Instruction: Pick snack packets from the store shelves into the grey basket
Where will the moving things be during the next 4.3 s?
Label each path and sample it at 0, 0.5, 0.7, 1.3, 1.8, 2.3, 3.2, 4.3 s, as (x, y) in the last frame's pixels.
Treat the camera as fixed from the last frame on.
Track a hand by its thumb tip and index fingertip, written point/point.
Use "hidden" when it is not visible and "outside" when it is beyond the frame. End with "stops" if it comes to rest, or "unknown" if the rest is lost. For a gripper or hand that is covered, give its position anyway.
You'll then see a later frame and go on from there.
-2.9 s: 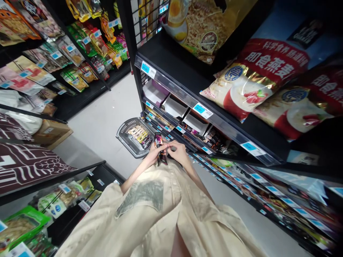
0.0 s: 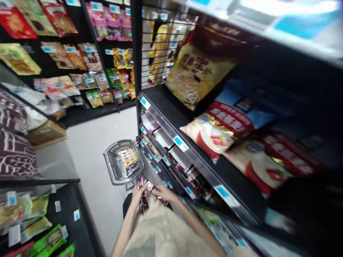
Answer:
bunch of black and purple stick packets: hidden (141, 186) (142, 191) (134, 185) (132, 191) (150, 182) (129, 181) (133, 179)
black and beige stick packet: (152, 188) (163, 191) (168, 193) (158, 185) (161, 196) (175, 196) hidden hidden
right hand: (152, 194)/(154, 197) (179, 184)/(175, 185) (187, 183)/(177, 182) (174, 174)/(167, 175) (180, 193)/(176, 204) (184, 201)/(185, 201) unknown

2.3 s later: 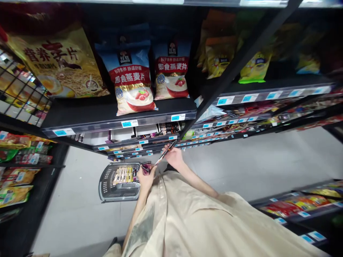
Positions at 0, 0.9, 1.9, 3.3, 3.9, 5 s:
bunch of black and purple stick packets: (146, 168) (135, 187) (133, 183) (140, 188) (136, 189) (153, 212)
black and purple stick packet: hidden hidden hidden (143, 169) (142, 166) (150, 179)
left hand: (156, 167)/(150, 167) (140, 176)/(134, 181) (128, 175)/(133, 173) (153, 184)/(147, 182) (150, 183)/(143, 181) (156, 199)/(151, 198)

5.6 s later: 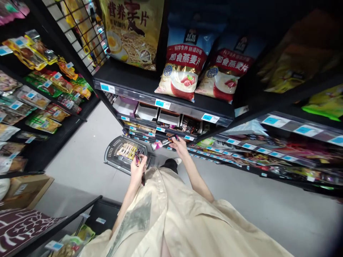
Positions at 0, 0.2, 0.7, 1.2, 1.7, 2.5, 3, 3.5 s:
bunch of black and purple stick packets: (139, 161) (139, 163) (133, 169) (133, 170) (137, 158) (153, 161) (150, 156) (148, 151)
black and purple stick packet: (164, 141) (176, 126) (167, 118) hidden hidden hidden hidden hidden
left hand: (147, 157)/(144, 158) (146, 156)/(144, 157) (138, 158)/(136, 160) (136, 157)/(134, 159) (130, 149)/(134, 148) (159, 167)/(157, 166) (156, 161)/(155, 157) (149, 150)/(149, 150)
right hand: (172, 138)/(174, 138) (182, 123)/(185, 126) (170, 117)/(166, 115) (164, 126)/(164, 122) (153, 146)/(152, 149) (148, 149)/(152, 153) (146, 154)/(147, 153) (151, 158)/(148, 151)

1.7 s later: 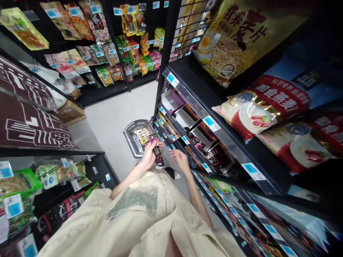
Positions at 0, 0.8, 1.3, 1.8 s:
bunch of black and purple stick packets: (157, 151) (167, 163) (167, 157) (166, 151)
left hand: (158, 140)/(159, 141) (168, 172)/(166, 169) (169, 164)/(169, 160) (169, 151)/(168, 150)
right hand: (175, 150)/(170, 151) (171, 151)/(170, 156) (166, 153)/(167, 152) (165, 158)/(166, 151)

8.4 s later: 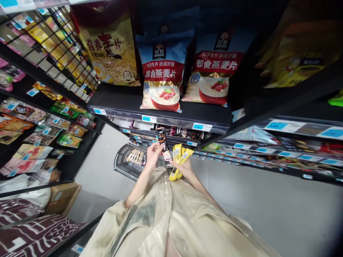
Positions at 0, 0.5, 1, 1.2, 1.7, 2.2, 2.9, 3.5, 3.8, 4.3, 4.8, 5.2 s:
bunch of yellow stick packets: (178, 162) (180, 162) (180, 162) (186, 161) (222, 179) (231, 189) (170, 157) (147, 158) (144, 158) (138, 160) (137, 154) (135, 153)
left hand: (164, 144)/(161, 147) (164, 142)/(165, 147) (161, 139)/(167, 142) (169, 141)/(170, 143) (190, 137)/(193, 132) (204, 136)/(206, 132) unknown
right hand: (170, 161)/(173, 158) (172, 161)/(175, 158) (170, 164)/(174, 162) (177, 160)/(181, 159) (217, 170)/(220, 172) (229, 181)/(230, 182) (165, 156)/(165, 151) (145, 158)/(146, 154) (139, 162)/(141, 153) (134, 164)/(137, 156) (133, 154)/(139, 152) (126, 156)/(134, 152)

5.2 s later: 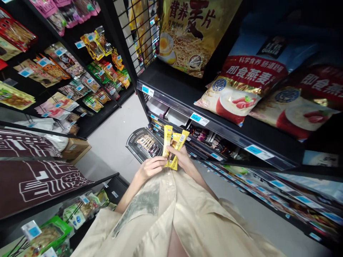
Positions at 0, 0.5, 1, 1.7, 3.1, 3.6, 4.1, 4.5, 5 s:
bunch of yellow stick packets: (174, 148) (167, 153) (167, 155) (166, 155) (170, 149) (170, 150) (167, 152) (159, 152) (156, 152)
yellow stick packet: hidden hidden hidden hidden hidden hidden hidden (174, 155) (186, 149)
left hand: (163, 168)/(164, 170) (163, 145)/(164, 144) (162, 144)/(162, 145) (172, 142)/(174, 138) (168, 157)/(167, 155) (166, 151)/(163, 149) (166, 150)/(165, 147) (165, 147)/(164, 150) (164, 148)/(161, 149)
right hand: (167, 148)/(172, 145) (160, 155)/(165, 152) (160, 157)/(164, 151) (158, 158)/(164, 155) (163, 149)/(167, 147) (164, 151)/(167, 150) (161, 154)/(166, 151) (170, 149)/(169, 153) (183, 148)/(186, 146)

